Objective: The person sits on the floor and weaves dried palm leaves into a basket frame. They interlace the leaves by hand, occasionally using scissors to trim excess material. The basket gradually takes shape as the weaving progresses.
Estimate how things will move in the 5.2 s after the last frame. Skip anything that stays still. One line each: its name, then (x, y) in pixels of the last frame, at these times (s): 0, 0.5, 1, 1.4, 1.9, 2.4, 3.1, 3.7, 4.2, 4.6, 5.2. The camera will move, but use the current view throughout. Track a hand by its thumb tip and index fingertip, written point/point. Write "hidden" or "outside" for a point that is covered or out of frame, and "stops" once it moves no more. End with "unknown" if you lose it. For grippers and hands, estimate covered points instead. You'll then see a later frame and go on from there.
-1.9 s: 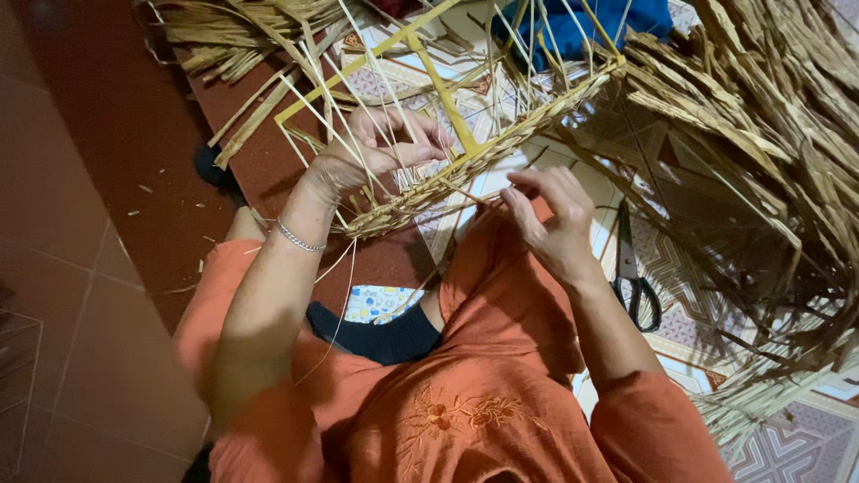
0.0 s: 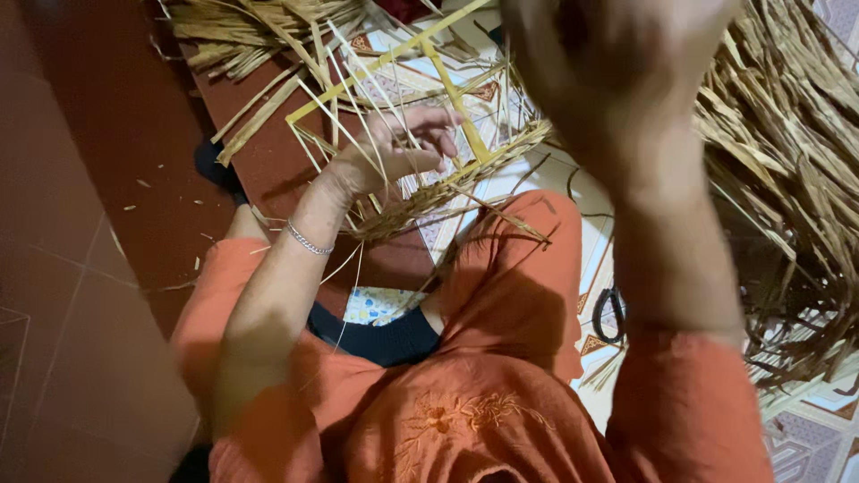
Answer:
dried palm leaf strand: (497, 211) (497, 211) (483, 199) (479, 193) (478, 197) (456, 169) (457, 160) (453, 150) (455, 149) (446, 154) (443, 158)
left hand: (437, 161)/(458, 123) (440, 159)/(443, 157) (425, 143)/(439, 101) (350, 180)/(352, 165) (420, 148)/(416, 115) (410, 160)/(420, 148) (432, 158)/(440, 143) (442, 163)/(443, 144) (449, 161)/(451, 157) (443, 166)/(447, 160) (440, 173)/(448, 167)
right hand: (511, 12)/(553, 11) (538, 227)/(542, 227) (506, 224)/(507, 199) (500, 212)/(493, 199) (495, 223)/(498, 226) (465, 189)/(470, 206) (466, 169)/(462, 186) (462, 177)/(478, 176) (466, 174)/(478, 172) (461, 179)/(468, 173) (457, 179)/(463, 178)

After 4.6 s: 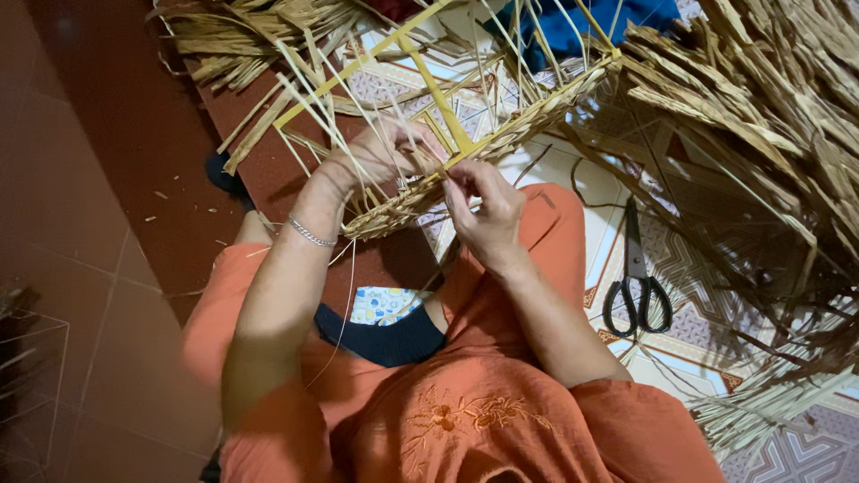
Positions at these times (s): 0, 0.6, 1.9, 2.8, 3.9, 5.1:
dried palm leaf strand: (432, 154) (429, 160) (434, 165) (464, 218) (468, 186) (438, 156)
left hand: (435, 166)/(439, 159) (431, 173)/(439, 166) (438, 164)/(446, 141) (431, 128)/(440, 142) (437, 149)/(448, 134) (426, 135)/(435, 118)
right hand: (450, 179)/(456, 173) (444, 179)/(450, 179) (444, 183)/(458, 181) (498, 279)/(499, 268) (503, 208)/(491, 191) (481, 167)/(486, 166)

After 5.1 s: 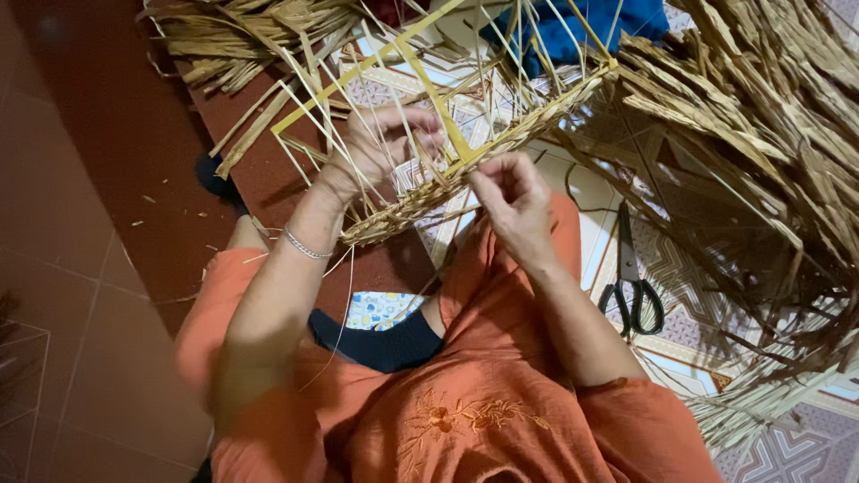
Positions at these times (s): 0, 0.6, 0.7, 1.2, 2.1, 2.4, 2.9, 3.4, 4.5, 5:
dried palm leaf strand: (438, 164) (442, 156) (442, 155) (441, 162) (507, 184) (501, 180) (473, 184) (487, 169) (440, 154) (440, 155)
left hand: (427, 143)/(435, 126) (450, 153)/(442, 140) (452, 155)/(445, 142) (451, 164)/(447, 161) (445, 148)/(449, 158) (443, 147)/(448, 156) (440, 143)/(444, 153) (433, 132)/(447, 102) (447, 165)/(446, 145) (446, 167)/(445, 151)
right hand: (480, 175)/(485, 174) (465, 175)/(481, 177) (464, 175)/(480, 177) (462, 177)/(473, 170) (558, 193)/(563, 196) (535, 194)/(537, 167) (481, 185)/(493, 185) (495, 184)/(495, 193) (467, 175)/(480, 170) (467, 176)/(476, 171)

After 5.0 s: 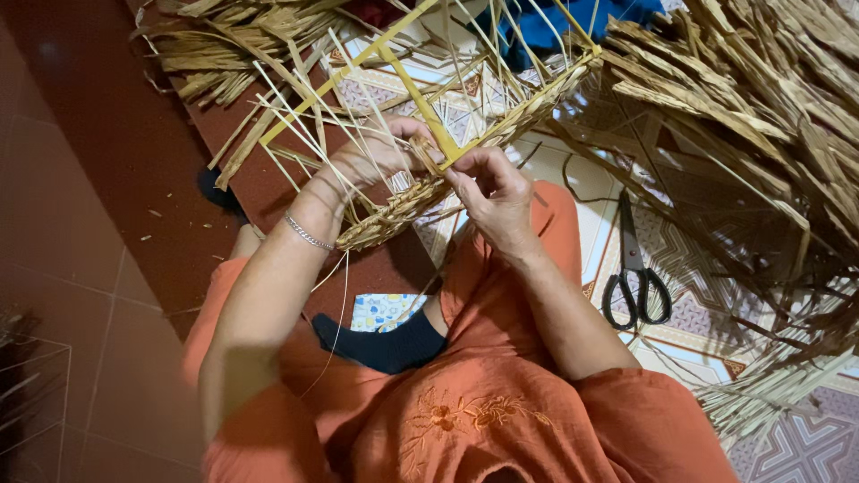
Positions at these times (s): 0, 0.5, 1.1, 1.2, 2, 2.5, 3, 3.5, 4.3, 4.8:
dried palm leaf strand: (425, 154) (423, 155) (430, 158) (431, 156) (473, 179) (474, 165) (473, 153) (464, 155) stops
left hand: (433, 165)/(431, 149) (435, 165)/(440, 154) (434, 162)/(439, 162) (434, 161)/(439, 162) (431, 164)/(432, 153) (420, 159)/(437, 130) (435, 129)/(439, 121) (453, 136)/(453, 113) (443, 131)/(464, 117) (457, 148)/(466, 136)
right hand: (452, 174)/(461, 167) (445, 175)/(452, 169) (448, 170)/(456, 174) (447, 167)/(454, 172) (507, 197)/(505, 169) (516, 171)/(506, 150) (504, 138)/(501, 123) (482, 150)/(481, 156) (498, 162)/(501, 160) (473, 163)/(490, 163)

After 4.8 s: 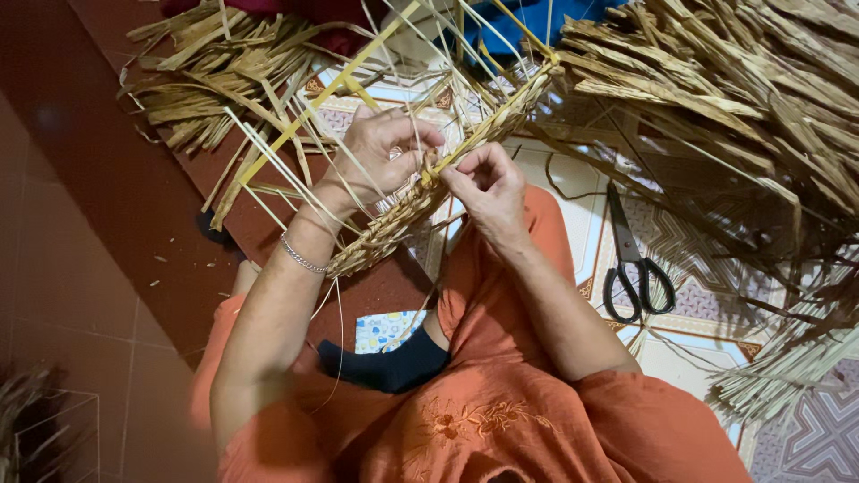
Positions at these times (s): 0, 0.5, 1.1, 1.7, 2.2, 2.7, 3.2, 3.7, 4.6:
dried palm leaf strand: (431, 161) (435, 160) (433, 158) (429, 165) (429, 169) (465, 172) (462, 158) (428, 138) (434, 148)
left hand: (426, 160)/(433, 147) (435, 156)/(439, 144) (433, 157)/(434, 145) (433, 163)/(436, 148) (429, 163)/(428, 153) (420, 161)/(430, 142) (435, 179)/(431, 155) (426, 131)/(422, 119) (421, 141)/(420, 130)
right hand: (447, 172)/(463, 169) (449, 170)/(458, 166) (448, 171)/(454, 161) (440, 172)/(443, 170) (439, 169)/(444, 169) (498, 175)/(508, 182) (500, 158)/(495, 160) (457, 161)/(467, 156) (450, 162)/(464, 161)

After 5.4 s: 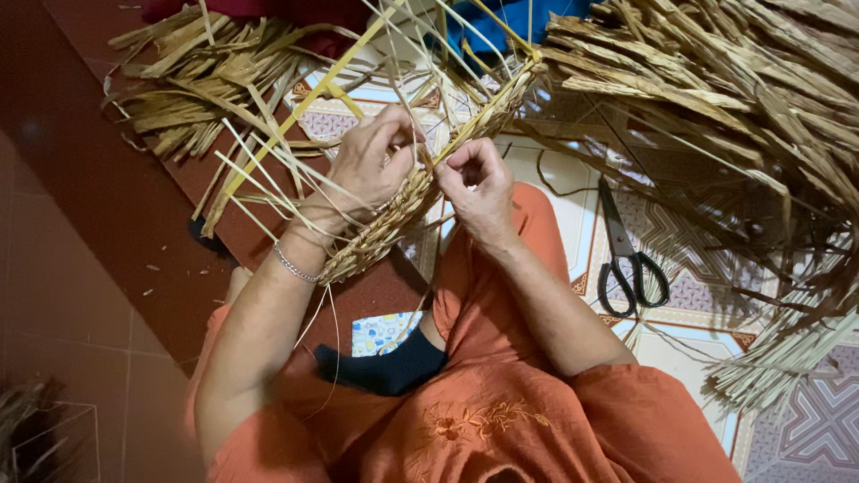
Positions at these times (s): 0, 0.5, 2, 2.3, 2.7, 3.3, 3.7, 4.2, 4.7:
dried palm leaf strand: (424, 156) (428, 154) (448, 170) (419, 156) (432, 148) (440, 144) (442, 142) (443, 147) (440, 151)
left hand: (410, 148)/(414, 131) (414, 147)/(427, 133) (421, 171)/(428, 146) (419, 163)/(423, 143) (419, 142)/(428, 130) (429, 150)/(437, 133) (431, 148)/(434, 140) (433, 148)/(438, 143) (435, 145)/(433, 138)
right hand: (440, 166)/(455, 164) (439, 167)/(453, 163) (480, 175)/(475, 177) (426, 171)/(427, 164) (456, 154)/(464, 146) (453, 149)/(464, 150) (449, 148)/(466, 143) (449, 153)/(460, 140) (449, 161)/(459, 162)

